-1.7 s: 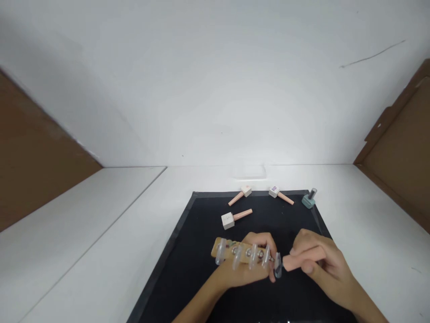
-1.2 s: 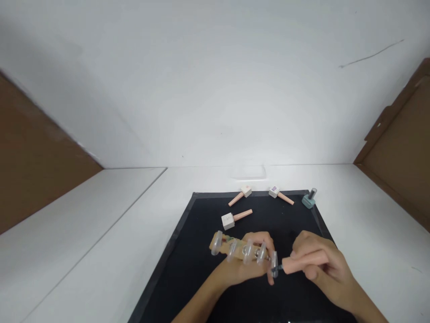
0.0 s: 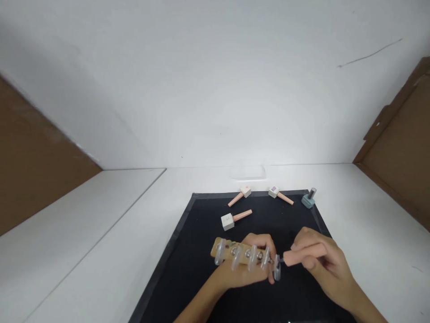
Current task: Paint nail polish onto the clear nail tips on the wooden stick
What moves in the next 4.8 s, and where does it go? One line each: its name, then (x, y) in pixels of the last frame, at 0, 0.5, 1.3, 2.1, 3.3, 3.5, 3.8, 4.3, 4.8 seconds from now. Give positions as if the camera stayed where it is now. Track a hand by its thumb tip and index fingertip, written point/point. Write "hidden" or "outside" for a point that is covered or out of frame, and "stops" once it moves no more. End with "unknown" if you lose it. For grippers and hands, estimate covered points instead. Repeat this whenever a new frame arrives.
pink-handled nail polish brush: (304, 255) (305, 263) (301, 258) (304, 253) (310, 255) (305, 265) (308, 264) (307, 259) (310, 262)
left hand: (284, 276)/(269, 266) (284, 273)/(269, 264) (284, 270)/(267, 262) (281, 266)/(268, 260) (272, 270)/(267, 262) (276, 268)/(267, 259) (281, 271)/(268, 261) (284, 274)/(271, 264) (282, 274)/(272, 265)
right hand: (307, 266)/(290, 269) (308, 271)/(288, 274) (307, 271)/(287, 269) (307, 266)/(288, 260) (304, 256)/(296, 263) (303, 265)/(291, 272) (304, 267)/(292, 272) (302, 265)/(291, 270) (299, 269)/(290, 270)

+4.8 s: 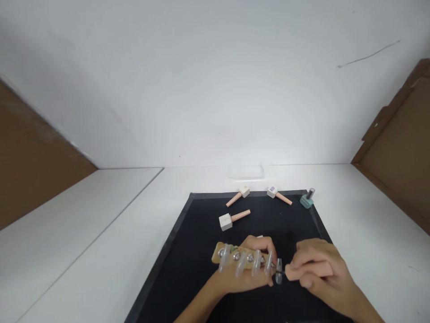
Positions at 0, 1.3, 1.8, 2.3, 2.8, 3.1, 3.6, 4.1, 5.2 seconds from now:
wooden stick with clear nail tips: (246, 257) (241, 254) (243, 258) (243, 257) (248, 258) (249, 260) (243, 257) (244, 262) (256, 259)
pink-handled nail polish brush: (307, 270) (305, 266) (299, 259) (303, 265) (300, 272) (306, 263) (303, 234) (297, 244) (341, 238)
left hand: (279, 279)/(269, 270) (266, 279)/(264, 270) (265, 288)/(263, 276) (268, 286)/(264, 274) (276, 291)/(266, 274) (280, 288)/(268, 274) (278, 264)/(269, 254) (281, 269)/(271, 252) (271, 272)/(257, 261)
right hand: (296, 278)/(287, 277) (306, 268)/(288, 268) (305, 259)/(287, 262) (305, 266)/(288, 268) (295, 274)/(287, 277) (298, 261)/(290, 270) (296, 232)/(286, 227) (278, 267)/(283, 242) (335, 241)/(314, 229)

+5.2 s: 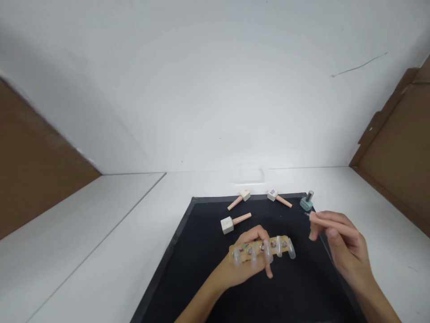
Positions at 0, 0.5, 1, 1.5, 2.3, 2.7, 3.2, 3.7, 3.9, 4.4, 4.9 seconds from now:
wooden stick with clear nail tips: (261, 249) (268, 251) (272, 253) (272, 255) (275, 258) (275, 259) (277, 267) (276, 268) (275, 267) (276, 263) (274, 267)
pink-handled nail polish brush: (332, 225) (323, 236) (316, 239) (314, 236) (310, 253) (309, 255) (306, 251) (309, 245) (309, 244) (309, 246) (306, 251)
left hand: (275, 257)/(262, 251) (284, 257)/(270, 254) (287, 253)/(275, 255) (288, 258)/(274, 259) (288, 265)/(275, 263) (287, 267)/(273, 265) (282, 277)/(275, 271) (278, 272)/(275, 270) (280, 271)/(275, 267) (284, 276)/(275, 262) (275, 280)/(274, 267)
right hand: (328, 228)/(311, 219) (323, 240)/(309, 239) (315, 241)/(307, 242) (314, 237)/(306, 244) (314, 253)/(301, 253) (314, 255)/(302, 253) (311, 250)/(301, 252) (313, 241)/(303, 244) (316, 238)/(305, 240) (315, 242)/(303, 243) (317, 256)/(301, 251)

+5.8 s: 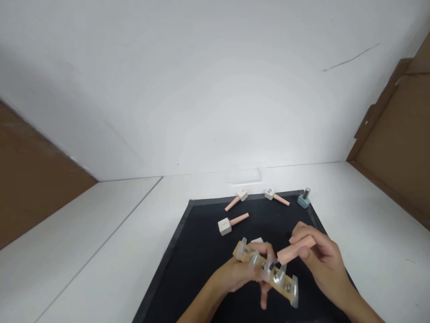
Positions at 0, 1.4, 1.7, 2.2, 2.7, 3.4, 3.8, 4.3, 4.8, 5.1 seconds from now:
wooden stick with clear nail tips: (266, 270) (268, 269) (267, 270) (267, 264) (265, 266) (267, 260) (267, 258) (270, 258) stops
pink-handled nail polish brush: (296, 249) (298, 251) (302, 244) (301, 241) (303, 238) (301, 244) (302, 243) (300, 243) stops
left hand: (267, 277)/(267, 272) (276, 264)/(268, 270) (274, 263)/(269, 270) (271, 260)/(268, 260) (267, 261)/(266, 265) (269, 259)/(268, 259) (271, 262)/(267, 257) (274, 263)/(269, 257) (274, 269)/(269, 256) (274, 269)/(265, 257)
right hand: (300, 249)/(291, 251) (295, 248)/(293, 256) (300, 239)/(297, 246) (299, 236)/(297, 240) (302, 232)/(299, 236) (300, 239)/(297, 244) (301, 239)/(297, 244) (299, 240)/(296, 246) (296, 237)/(293, 244) (296, 235)/(293, 243)

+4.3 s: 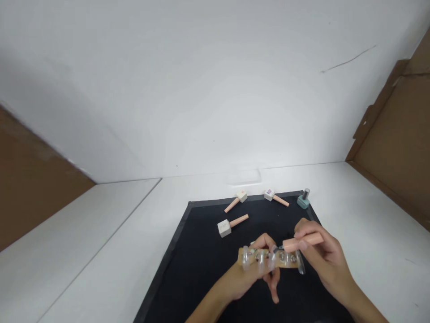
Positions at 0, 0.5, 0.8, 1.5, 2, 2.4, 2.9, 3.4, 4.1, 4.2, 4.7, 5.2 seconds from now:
wooden stick with clear nail tips: (271, 258) (274, 261) (273, 261) (270, 262) (268, 265) (269, 265) (268, 265) (267, 265) (271, 264) (269, 262) (261, 251) (267, 245)
pink-handled nail polish brush: (301, 242) (300, 243) (300, 242) (306, 238) (307, 237) (306, 239) (306, 237) (306, 236) (302, 240) (303, 232) (288, 229) (292, 226)
left hand: (276, 263)/(271, 257) (275, 269)/(270, 256) (276, 269)/(266, 257) (273, 270)/(266, 258) (281, 277)/(269, 261) (283, 276)/(275, 263) (282, 277)/(273, 266) (280, 274)/(271, 263) (284, 272)/(274, 263) (283, 270)/(273, 261) (275, 255)/(266, 247) (266, 248)/(253, 239)
right hand: (301, 239)/(297, 246) (298, 236)/(294, 244) (297, 234)/(295, 243) (304, 231)/(300, 238) (310, 231)/(307, 245) (307, 232)/(301, 237) (308, 232)/(304, 241) (308, 230)/(305, 242) (301, 234)/(297, 239) (305, 225)/(297, 228) (284, 228)/(282, 227) (287, 226)/(288, 224)

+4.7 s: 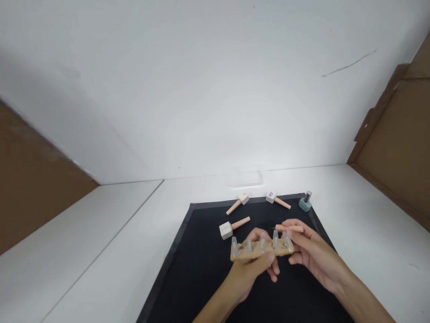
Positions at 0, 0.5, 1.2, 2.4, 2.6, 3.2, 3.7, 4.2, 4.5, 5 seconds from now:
wooden stick with clear nail tips: (262, 249) (268, 244) (270, 239) (263, 260) (267, 262) (268, 263) (267, 264) (268, 262) (268, 264) (268, 266)
pink-handled nail polish brush: (289, 229) (293, 226) (295, 224) (314, 237) (303, 254) (302, 241) (304, 236) (304, 248) (299, 245) (301, 247)
left hand: (276, 253)/(267, 246) (267, 246)/(255, 238) (261, 240)/(244, 237) (267, 259)/(263, 261) (274, 259)/(266, 263) (274, 265)/(267, 267) (274, 265)/(268, 266) (275, 261)/(268, 265) (277, 264)/(267, 267) (277, 266)/(268, 268)
right hand: (285, 227)/(283, 226) (288, 226)/(289, 224) (291, 223)/(291, 222) (326, 241)/(304, 237) (314, 256)/(289, 255) (308, 239)/(290, 246) (316, 230)/(296, 235) (295, 248)/(297, 260) (291, 248)/(290, 252) (297, 249)/(292, 253)

